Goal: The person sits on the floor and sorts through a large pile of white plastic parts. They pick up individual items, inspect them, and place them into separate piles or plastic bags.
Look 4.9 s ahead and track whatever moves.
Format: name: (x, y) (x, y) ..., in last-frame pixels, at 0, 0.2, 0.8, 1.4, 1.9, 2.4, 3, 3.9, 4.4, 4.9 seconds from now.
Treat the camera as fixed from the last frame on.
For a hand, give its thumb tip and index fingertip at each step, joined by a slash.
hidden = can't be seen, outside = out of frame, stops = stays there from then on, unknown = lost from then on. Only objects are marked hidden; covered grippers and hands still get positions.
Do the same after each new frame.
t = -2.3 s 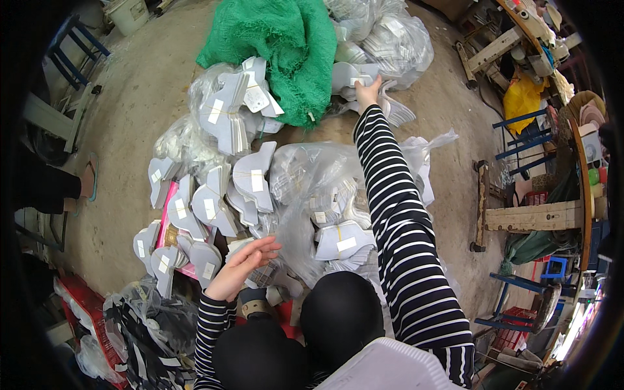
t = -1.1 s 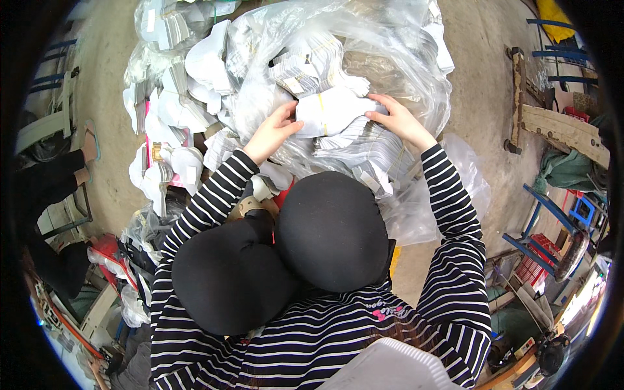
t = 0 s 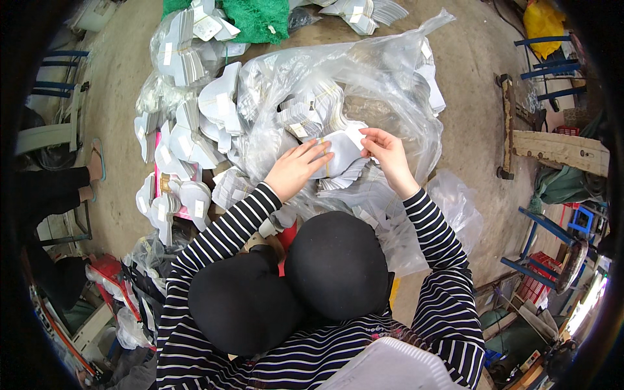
banded bundle of white flat parts: (338, 152) (340, 151) (337, 151) (342, 152) (336, 153) (336, 153) (330, 163) (334, 166) (339, 162) (340, 162)
small white paper label: hidden hidden hidden hidden (335, 156) (326, 138) (381, 127) (381, 127) (381, 127) (379, 132)
left hand: (310, 168)/(330, 153) (310, 168)/(327, 156) (315, 160)/(320, 156) (320, 159)/(323, 150) (326, 153)/(330, 155) (317, 138)/(325, 141) (314, 189)/(312, 157) (303, 188)/(320, 184) (303, 183)/(320, 174) (303, 180)/(312, 170)
right hand: (363, 141)/(359, 134) (362, 138)/(356, 130) (362, 136)/(357, 130) (370, 138)/(365, 133) (350, 101)/(344, 89) (332, 135)/(327, 129) (352, 177)/(350, 146) (365, 178)/(359, 180) (363, 173)/(362, 173) (384, 134)/(380, 123)

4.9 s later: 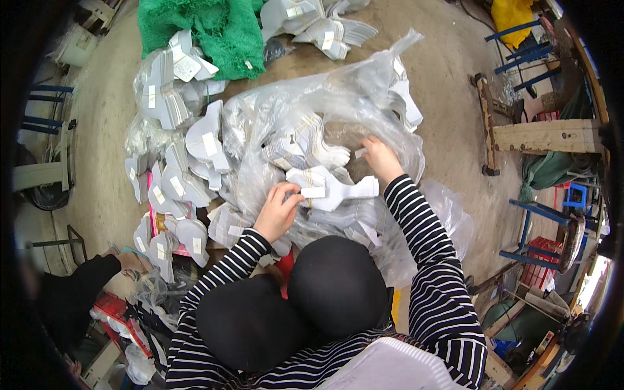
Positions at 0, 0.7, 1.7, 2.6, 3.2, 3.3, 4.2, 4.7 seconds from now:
banded bundle of white flat parts: (327, 188) (326, 188) (326, 188) (312, 184) (358, 139) stops
small white paper label: (361, 153) (336, 34) (326, 32) hidden hidden hidden hidden hidden
large clear plastic bag: (322, 127) (322, 127) (322, 127) (322, 127) (312, 139) (311, 142) (313, 148) (309, 149)
left hand: (293, 209)/(301, 199) (299, 211)/(306, 201) (299, 211)/(308, 201) (274, 179)/(273, 159) (275, 206)/(279, 194) (276, 204)/(279, 196) (262, 225)/(256, 220) (266, 222)/(249, 222)
right hand: (367, 153)/(361, 144) (335, 30)/(336, 28) (361, 23)/(370, 19) (333, 201)/(326, 174) (373, 162)/(370, 148) (352, 176)/(350, 162) (267, 214)/(253, 180) (286, 200)/(283, 165)

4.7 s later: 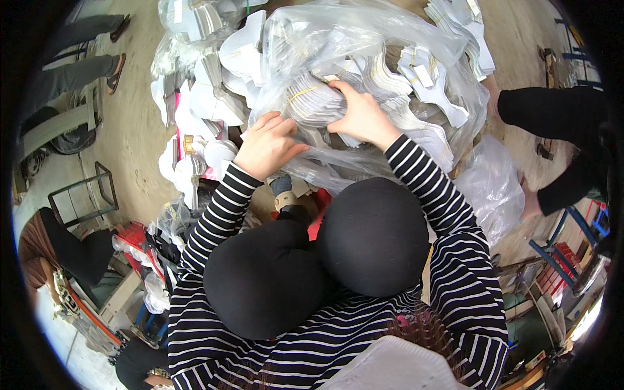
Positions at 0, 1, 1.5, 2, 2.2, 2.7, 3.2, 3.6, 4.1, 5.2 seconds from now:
thick banded stack of white flat parts: (317, 100) (346, 108) (344, 114) (344, 113) (366, 110) (409, 112) (412, 108) (469, 131) (484, 163) (335, 129)
large clear plastic bag: (366, 73) (354, 56) (354, 56) (354, 56) (354, 56) (358, 50) (367, 48) (364, 67) (373, 69) (373, 69)
left hand: (307, 147)/(287, 145) (293, 142)/(300, 135) (316, 141)/(304, 137) (320, 140)/(310, 136) (275, 110)/(258, 89) (323, 56)/(297, 40) (327, 77)/(317, 48) (314, 86)/(307, 49) (324, 91)/(369, 75) (295, 58)/(296, 23)
right hand: (333, 125)/(334, 85) (378, 110)/(372, 94) (375, 122)/(368, 94) (368, 132)/(367, 84) (390, 135)/(396, 89) (433, 141)/(436, 110) (432, 140)/(430, 114) (502, 152)/(472, 137) (504, 189)/(478, 168) (343, 157)/(361, 121)

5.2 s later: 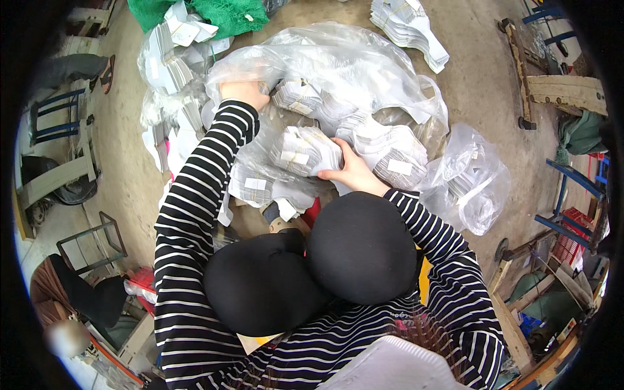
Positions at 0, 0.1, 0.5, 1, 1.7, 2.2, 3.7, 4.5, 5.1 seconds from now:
thick banded stack of white flat parts: (308, 152) (309, 155) (322, 148) stops
large banded stack of white flat parts: (244, 70) (244, 70) (258, 81) (253, 78) (300, 46) (306, 24) (277, 78) (407, 92) (432, 83)
large clear plastic bag: (331, 88) (331, 88) (325, 77) (322, 81) stops
left hand: (263, 93)/(259, 62) (261, 94)/(259, 57) (259, 101)/(271, 77) (237, 91)/(255, 49) (272, 64)/(271, 43) (308, 63)/(286, 27) (220, 77)/(252, 68) (212, 129)/(218, 114) (261, 187)/(241, 172)
right hand: (319, 176)/(333, 140) (321, 176)/(333, 139) (341, 54)/(337, 14) (288, 107)/(263, 61) (345, 95)/(338, 70) (319, 7)/(333, 10) (330, 33)/(317, 31) (429, 56)/(391, 53) (435, 53)/(398, 48)

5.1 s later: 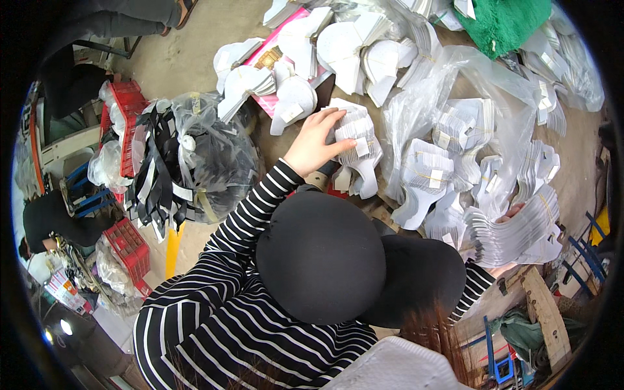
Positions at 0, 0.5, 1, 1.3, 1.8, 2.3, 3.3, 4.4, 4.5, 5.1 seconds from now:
large banded stack of white flat parts: (515, 230) (520, 244) (520, 238) (517, 231) (517, 231) (514, 230) (508, 228) (504, 231) (507, 231) (516, 229)
banded bundle of rounded white parts: (421, 47) (421, 47) (421, 47) (421, 47) (421, 47) (421, 47) (421, 47) (341, 58) (324, 48) (255, 45)
banded stack of white flat parts: (357, 141) (352, 139) (352, 139) (352, 139) (352, 139) (347, 150) (354, 145) stops
large clear plastic bag: (458, 117) (458, 117) (458, 117) (458, 117) (458, 117) (458, 117) (474, 122) (466, 123) stops
left hand: (352, 146)/(343, 111) (317, 131)/(300, 105) (292, 85)/(256, 70) (321, 59)/(286, 30) (351, 98)/(344, 72) (336, 170)/(340, 141) (445, 139)/(448, 106) (342, 74)/(336, 41) (313, 59)/(315, 38) (242, 53)/(242, 48)
right hand: (534, 220)/(527, 194) (535, 221)/(529, 196) (535, 222)/(531, 197) (535, 225)/(530, 200) (533, 224)/(529, 197) (533, 219)/(526, 193) (527, 226)/(518, 193) (520, 220)/(516, 197) (521, 220)/(517, 198) (536, 233)/(524, 198)

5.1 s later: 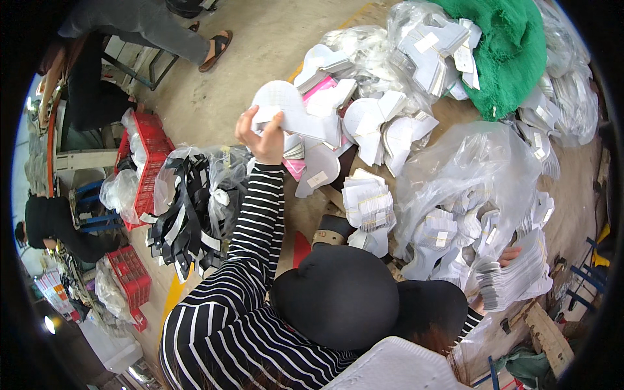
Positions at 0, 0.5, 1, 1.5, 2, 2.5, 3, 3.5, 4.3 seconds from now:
large banded stack of white flat parts: (513, 273) (513, 267) (503, 264) (497, 269) (493, 267) (484, 258) (477, 250) (459, 150) (464, 155)
banded bundle of wide white parts: (433, 51) (433, 51) (433, 51) (430, 45) (355, 46) (369, 49) (369, 49) (369, 49) hidden
large clear plastic bag: (468, 185) (468, 185) (468, 185) (468, 185) (468, 185) (468, 185) (463, 184) (466, 195) (461, 203)
left hand: (275, 117)/(278, 115) (272, 112)/(277, 105) (296, 95)/(301, 85) (438, 72)/(416, 57) (364, 60)/(351, 53) (417, 128)/(417, 105) (435, 154)/(463, 117) (417, 145)/(452, 115) (439, 181)/(458, 170)
right hand: (532, 273)/(520, 244) (525, 265)/(517, 240) (515, 259)/(511, 236) (515, 262)/(508, 239) (509, 260)/(504, 237) (501, 269)/(498, 247) (508, 250)/(495, 234) (480, 136)/(469, 129) (491, 249)/(505, 232)

